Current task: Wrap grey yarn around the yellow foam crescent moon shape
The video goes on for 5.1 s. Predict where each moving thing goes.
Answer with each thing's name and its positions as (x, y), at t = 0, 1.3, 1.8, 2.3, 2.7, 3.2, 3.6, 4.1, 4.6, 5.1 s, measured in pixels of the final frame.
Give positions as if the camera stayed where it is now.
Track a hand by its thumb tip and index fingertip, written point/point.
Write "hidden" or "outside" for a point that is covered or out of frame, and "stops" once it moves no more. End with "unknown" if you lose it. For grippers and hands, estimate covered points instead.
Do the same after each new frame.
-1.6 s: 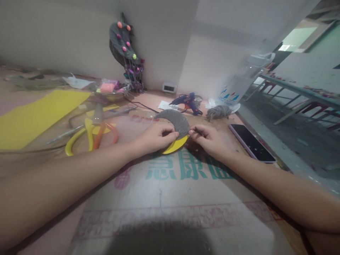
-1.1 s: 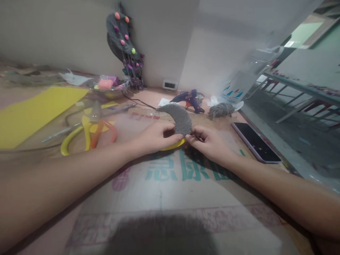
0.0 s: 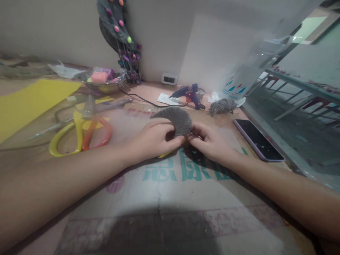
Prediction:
left hand: (183, 138)/(167, 143) (179, 131)/(170, 137) (180, 131)/(172, 138) (180, 133)/(179, 137) (180, 133)/(178, 139) stops
right hand: (187, 137)/(181, 137) (192, 130)/(187, 127) (192, 131)/(187, 128) (190, 133)/(184, 128) (191, 132)/(186, 128) stops

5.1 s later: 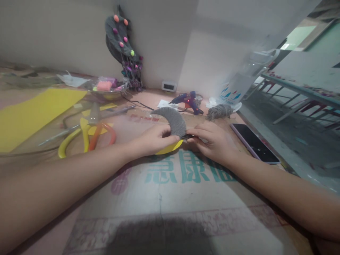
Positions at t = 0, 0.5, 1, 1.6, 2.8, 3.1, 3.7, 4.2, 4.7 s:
left hand: (180, 138)/(176, 142) (180, 138)/(177, 142) (180, 136)/(172, 142) (183, 137)/(170, 143) (180, 134)/(169, 140) stops
right hand: (188, 139)/(184, 135) (188, 138)/(184, 135) (191, 132)/(190, 129) (186, 137)/(192, 145) (185, 135)/(187, 139) (186, 134)/(188, 139) (184, 135)/(190, 141) (186, 134)/(191, 142) (187, 133)/(190, 140)

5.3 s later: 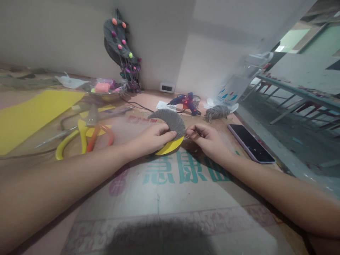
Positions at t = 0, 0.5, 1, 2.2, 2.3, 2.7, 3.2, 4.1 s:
yellow foam crescent wrapped in grey yarn: (176, 125) (174, 123) (174, 123) (174, 123) (174, 123) (175, 124) (171, 118) (168, 142)
pink metal thread snips: hidden hidden (188, 136) (190, 129) (190, 130) (190, 128) (187, 133) hidden
left hand: (177, 133)/(166, 140) (175, 131)/(170, 138) (174, 131)/(169, 138) (174, 132)/(174, 137) (173, 133)/(174, 138) (174, 134)/(177, 137) (175, 127)/(165, 132) (176, 122)/(175, 118)
right hand: (186, 131)/(187, 137) (194, 126)/(187, 124) (189, 135)/(183, 131) (189, 132)/(185, 127) (190, 131)/(184, 124) (188, 131)/(182, 121) (192, 126)/(187, 125) (108, 110)/(110, 114)

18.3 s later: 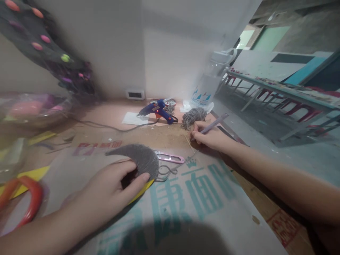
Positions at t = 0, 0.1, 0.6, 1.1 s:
yellow foam crescent wrapped in grey yarn: (144, 161) (146, 160) (139, 154) (132, 148)
grey-purple pen: (212, 125) (213, 123) (151, 127) (155, 142)
left hand: (150, 173)/(132, 187) (150, 172)/(132, 186) (145, 163)/(129, 177) (138, 155)/(122, 170)
right hand: (192, 134)/(197, 136) (191, 132)/(195, 134) (163, 129)/(160, 128) (138, 165)/(146, 172)

